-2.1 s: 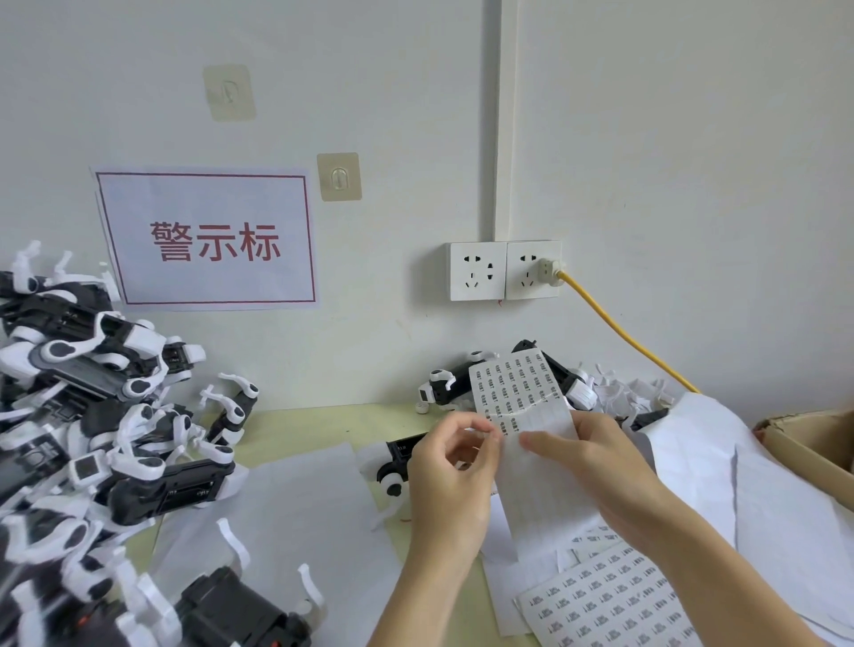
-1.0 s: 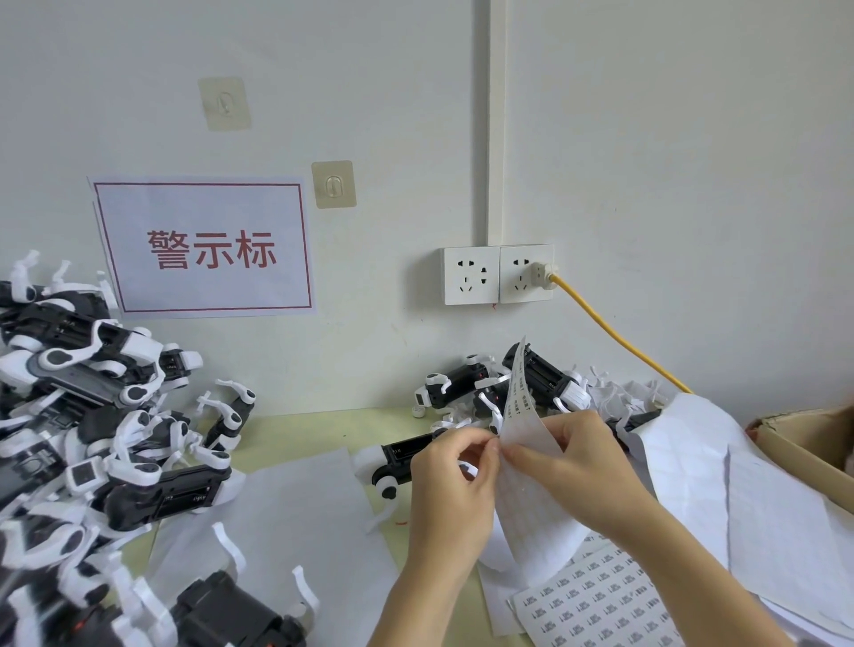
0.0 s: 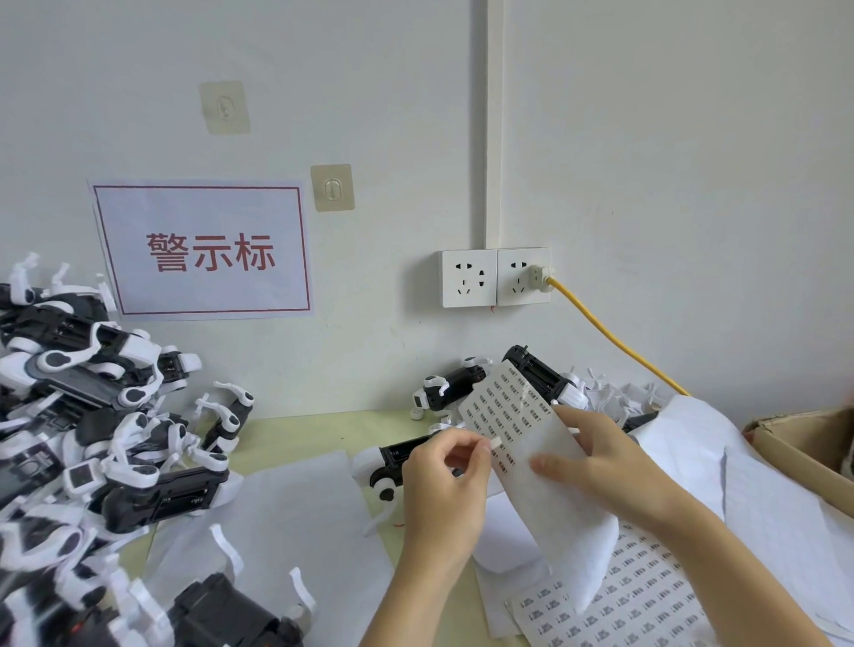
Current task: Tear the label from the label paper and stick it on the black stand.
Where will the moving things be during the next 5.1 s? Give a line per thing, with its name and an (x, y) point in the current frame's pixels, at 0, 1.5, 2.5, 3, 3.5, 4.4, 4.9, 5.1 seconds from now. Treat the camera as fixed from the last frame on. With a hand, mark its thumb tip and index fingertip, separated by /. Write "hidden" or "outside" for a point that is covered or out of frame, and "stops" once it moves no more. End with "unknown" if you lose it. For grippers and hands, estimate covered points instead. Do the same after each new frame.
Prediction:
white label sheet: (544, 478) (637, 526) stops
black stand with white legs: (404, 460) (404, 460) (404, 460) (420, 453) (423, 427) (459, 447) stops
small white label: (495, 442) (443, 429) (497, 427) (484, 444) (490, 426) (487, 439) (482, 445) (481, 448)
left hand: (483, 441)/(498, 448) (437, 432)/(446, 445) (398, 452)/(400, 399) (412, 460)/(407, 422) (450, 437)/(448, 447) (488, 446)/(459, 400) (495, 453)/(462, 389) (496, 452)/(464, 390)
right hand: (532, 462)/(516, 435) (471, 477)/(426, 432) (507, 444)/(494, 424) (481, 454)/(483, 448) (490, 436)/(494, 433) (496, 438)/(499, 446) (486, 444)/(489, 454) (487, 447)/(489, 457)

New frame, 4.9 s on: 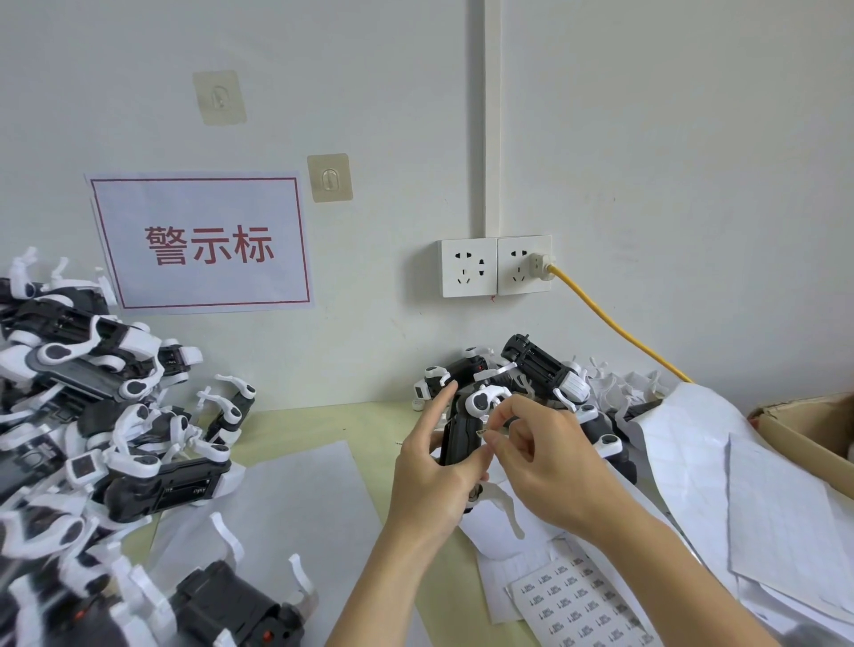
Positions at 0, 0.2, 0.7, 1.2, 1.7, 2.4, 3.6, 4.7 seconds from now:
small white label: (482, 432) (481, 435) (483, 436) (483, 436) (484, 435) (484, 438) hidden (464, 421)
left hand: (495, 440)/(461, 377) (496, 440)/(463, 378) (495, 442)/(467, 380) (497, 440)/(469, 378) (492, 434)/(472, 380) (487, 444)/(467, 381) (485, 439)/(475, 392) (469, 429)/(460, 385)
right hand: (486, 431)/(489, 441) (488, 434)/(489, 444) (489, 431)/(488, 440) (487, 428)/(485, 435) (489, 426)/(484, 432) (493, 423)/(489, 432) (475, 438)/(475, 439) (492, 435)/(470, 436)

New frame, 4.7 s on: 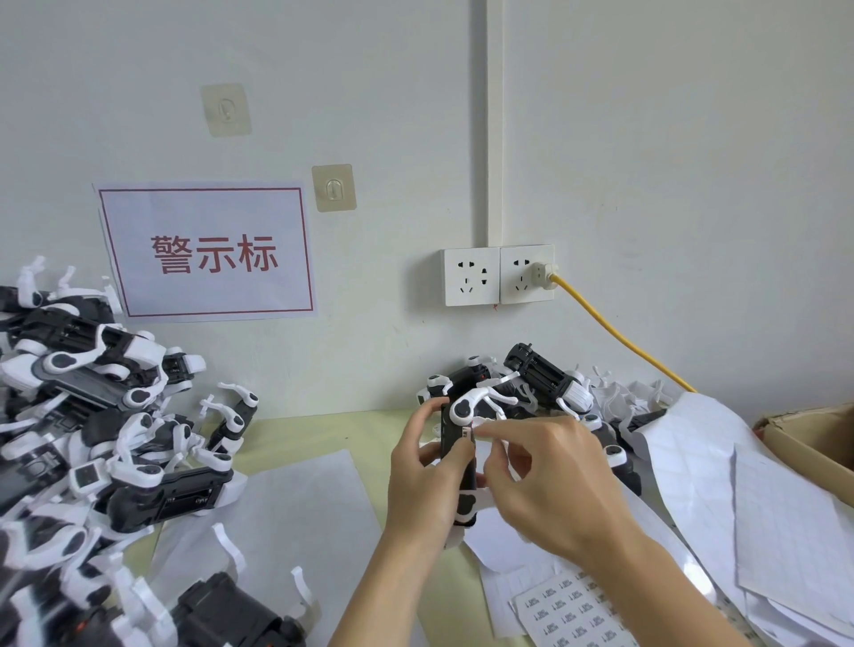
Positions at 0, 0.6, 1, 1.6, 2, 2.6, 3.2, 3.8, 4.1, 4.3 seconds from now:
black stand with white legs: (459, 451) (459, 451) (458, 452) (443, 449) (443, 452) (461, 420) (479, 407) (451, 400) (467, 403) (476, 403)
small white label: (467, 432) (466, 431) hidden hidden hidden hidden hidden (464, 387) (490, 395) (494, 401)
left hand: (472, 440)/(463, 395) (474, 437)/(460, 393) (466, 426)/(457, 398) (446, 418)/(435, 394) (446, 428)/(426, 398) (467, 416)/(454, 392) (481, 426)/(475, 416) (412, 396)/(435, 409) (421, 397)/(452, 401) (426, 405)/(449, 408)
right hand: (495, 447)/(473, 447) (505, 454)/(460, 432) (510, 455)/(455, 433) (490, 454)/(456, 453) (507, 423)/(489, 416) (479, 434)/(475, 437) (486, 407)/(478, 418) (546, 385)/(521, 366) (536, 390)/(510, 371) (537, 397)/(520, 374)

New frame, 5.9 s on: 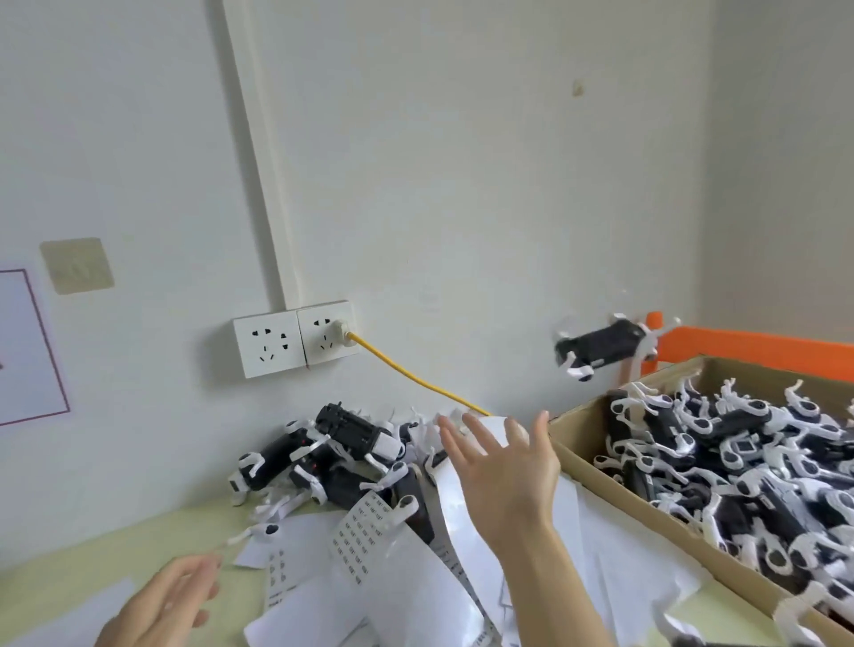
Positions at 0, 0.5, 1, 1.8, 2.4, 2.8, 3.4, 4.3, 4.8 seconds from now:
white label sheet: (407, 576) (407, 576) (407, 576) (407, 576) (407, 576) (407, 576) (407, 576) (391, 610) (310, 580)
black stand with white legs: hidden hidden outside (148, 601) (172, 614) (182, 588) (172, 589) (116, 618) (116, 618)
right hand: (532, 407)/(497, 407) (428, 432)/(408, 420) (413, 441)/(390, 431) (399, 453)/(374, 447) (317, 502)/(293, 501) (218, 582)/(222, 564) (249, 599)/(201, 607) (359, 600)/(387, 513) (288, 545)/(308, 482)

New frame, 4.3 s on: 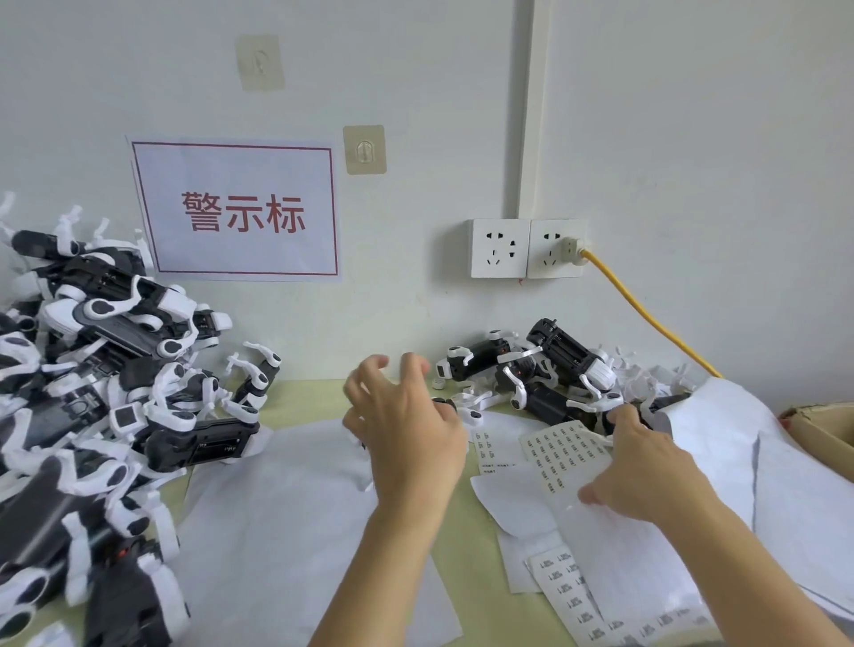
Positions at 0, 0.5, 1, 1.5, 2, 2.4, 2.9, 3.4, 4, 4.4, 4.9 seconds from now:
white label sheet: (607, 520) (547, 459) (531, 429) (530, 434) (544, 421) (554, 433) (562, 433) (564, 433) (572, 433) (574, 435) (600, 455)
small white label: hidden hidden hidden hidden hidden hidden hidden hidden (539, 421) (538, 426) (489, 395)
left hand: (422, 406)/(426, 367) (500, 398)/(488, 404) (493, 393)/(503, 396) (496, 395)/(502, 393) (504, 405)/(515, 407) (510, 412)/(525, 419) (519, 417)/(533, 425) (519, 416)/(534, 424) (534, 417)/(542, 429) (536, 425)/(543, 431) (484, 401)/(492, 417)
right hand: (580, 497)/(614, 432) (533, 421)/(548, 376) (508, 425)/(506, 421) (513, 421)/(504, 414) (518, 411)/(512, 404) (527, 420)/(531, 437) (529, 421)/(532, 436) (534, 422)/(534, 433) (547, 428)/(538, 432) (554, 432)/(543, 432) (569, 429)/(564, 403)

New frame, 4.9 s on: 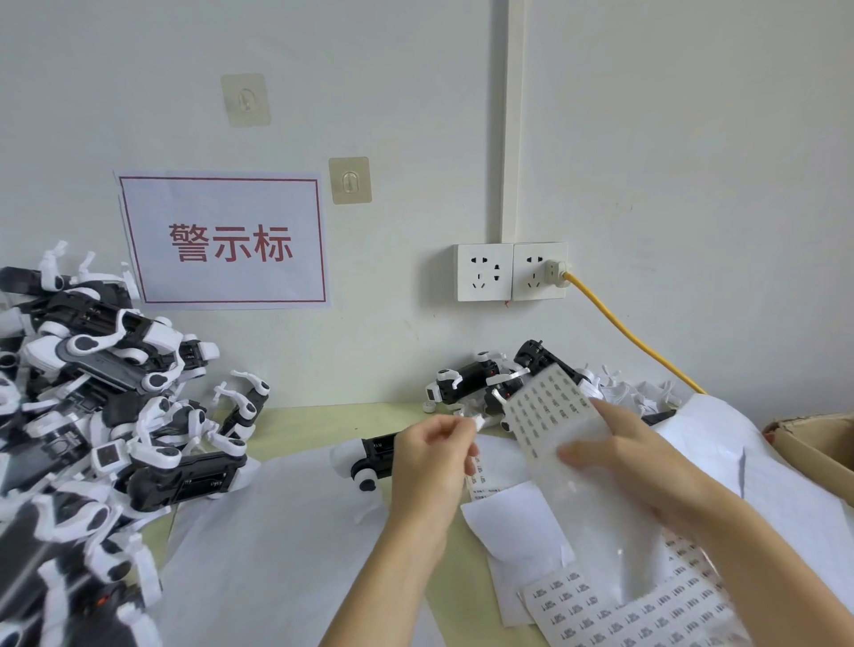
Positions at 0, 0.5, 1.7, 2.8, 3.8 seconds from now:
white label sheet: (587, 480) (607, 569) stops
black stand with white legs: (384, 455) (384, 455) (404, 448) (471, 426) (477, 435)
small white label: (476, 422) (461, 422) (480, 447) (489, 431) (490, 445)
left hand: (472, 427)/(480, 444) (454, 428)/(462, 437) (393, 476)/(395, 418) (483, 440)/(473, 379) (489, 454)/(492, 384)
right hand: (556, 454)/(551, 426) (490, 451)/(455, 437) (481, 455)/(484, 455) (494, 428)/(493, 437) (494, 439)/(499, 452)

